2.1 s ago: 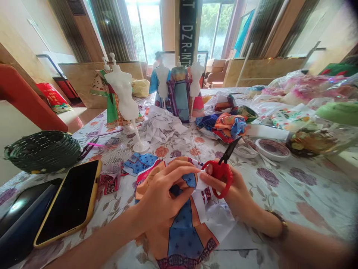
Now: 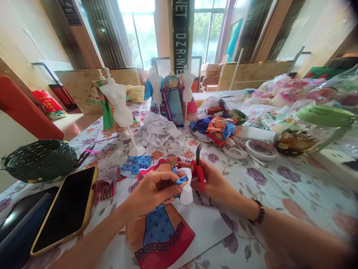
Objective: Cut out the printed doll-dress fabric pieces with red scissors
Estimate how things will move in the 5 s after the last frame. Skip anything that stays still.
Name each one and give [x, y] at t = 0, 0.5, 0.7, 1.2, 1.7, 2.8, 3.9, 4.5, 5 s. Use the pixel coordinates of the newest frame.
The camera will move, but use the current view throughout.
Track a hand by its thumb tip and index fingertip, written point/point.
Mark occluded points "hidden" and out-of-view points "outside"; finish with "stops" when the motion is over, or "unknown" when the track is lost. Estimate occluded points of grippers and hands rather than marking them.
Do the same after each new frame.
red-handled scissors: [199, 167] [222, 148] [238, 152] [204, 164] [198, 167] [200, 140] [206, 160] [202, 159] [204, 150]
blue and orange doll-dress fabric piece: [179, 182] [187, 173] [190, 173] [173, 178] [184, 187] [167, 167] [177, 170] stops
left hand: [185, 189]/[181, 194] [184, 186]/[178, 195] [187, 193]/[180, 203] [172, 169]/[169, 174] [190, 206]/[189, 212] [175, 171]/[166, 180] [181, 177]/[181, 176] [185, 182]/[184, 169] [183, 195]/[186, 166]
right hand: [184, 187]/[188, 172] [204, 155]/[213, 155] [209, 152]/[220, 152] [202, 172]/[208, 172] [194, 178]/[201, 167] [186, 141]/[198, 141] [187, 168]/[195, 170] [185, 168]/[193, 169] [187, 158]/[198, 160]

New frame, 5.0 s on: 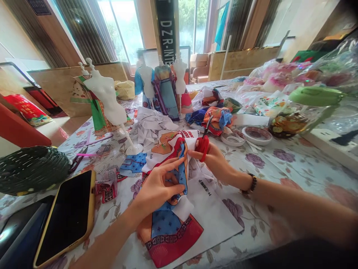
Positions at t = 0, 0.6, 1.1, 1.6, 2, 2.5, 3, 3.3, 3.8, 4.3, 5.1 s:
red-handled scissors: [204, 140] [175, 115] [163, 132] [181, 133] [185, 154] [195, 157] [199, 159] [200, 159] [197, 179] [193, 185] [193, 187]
blue and orange doll-dress fabric piece: [179, 164] [166, 160] [168, 169] [166, 167] [166, 167] [168, 167] [169, 168] [168, 168] [163, 164] stops
left hand: [188, 187]/[188, 158] [184, 178]/[155, 141] [186, 182]/[162, 150] [178, 175]/[158, 143] [179, 173]/[158, 141] [179, 175]/[168, 150] [179, 176]/[163, 147] [180, 170]/[162, 146] [172, 166]/[153, 141] [168, 163]/[149, 138] [169, 164]/[152, 140]
right hand: [187, 150]/[199, 151] [161, 131]/[168, 124] [163, 143]/[164, 136] [167, 134]/[178, 139] [175, 164]/[183, 167] [176, 170]/[188, 167] [180, 171]/[190, 169] [181, 170]/[190, 169] [196, 175]/[204, 197] [191, 182]/[208, 199] [189, 185]/[205, 202]

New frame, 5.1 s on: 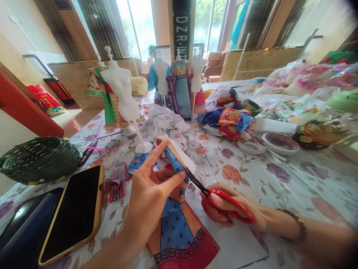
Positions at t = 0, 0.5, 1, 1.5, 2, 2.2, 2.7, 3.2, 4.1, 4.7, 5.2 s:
right hand: [209, 195]/[224, 216] [210, 196]/[224, 214] [209, 196]/[227, 215] [212, 198]/[228, 218] [210, 196]/[227, 216] [211, 196]/[227, 217] [211, 197]/[229, 218] [213, 198]/[232, 226] [210, 199]/[230, 225] [210, 200]/[227, 222] [210, 198]/[230, 221]

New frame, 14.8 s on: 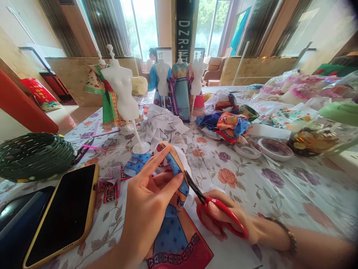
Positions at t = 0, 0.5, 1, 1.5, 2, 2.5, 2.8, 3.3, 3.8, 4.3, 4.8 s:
right hand: [205, 203]/[218, 231] [208, 202]/[221, 236] [210, 205]/[224, 237] [208, 203]/[219, 235] [208, 204]/[221, 232] [208, 206]/[221, 231] [209, 207]/[223, 231] [208, 206]/[227, 232] [205, 210]/[220, 231] [202, 207]/[220, 231] [207, 204]/[223, 232]

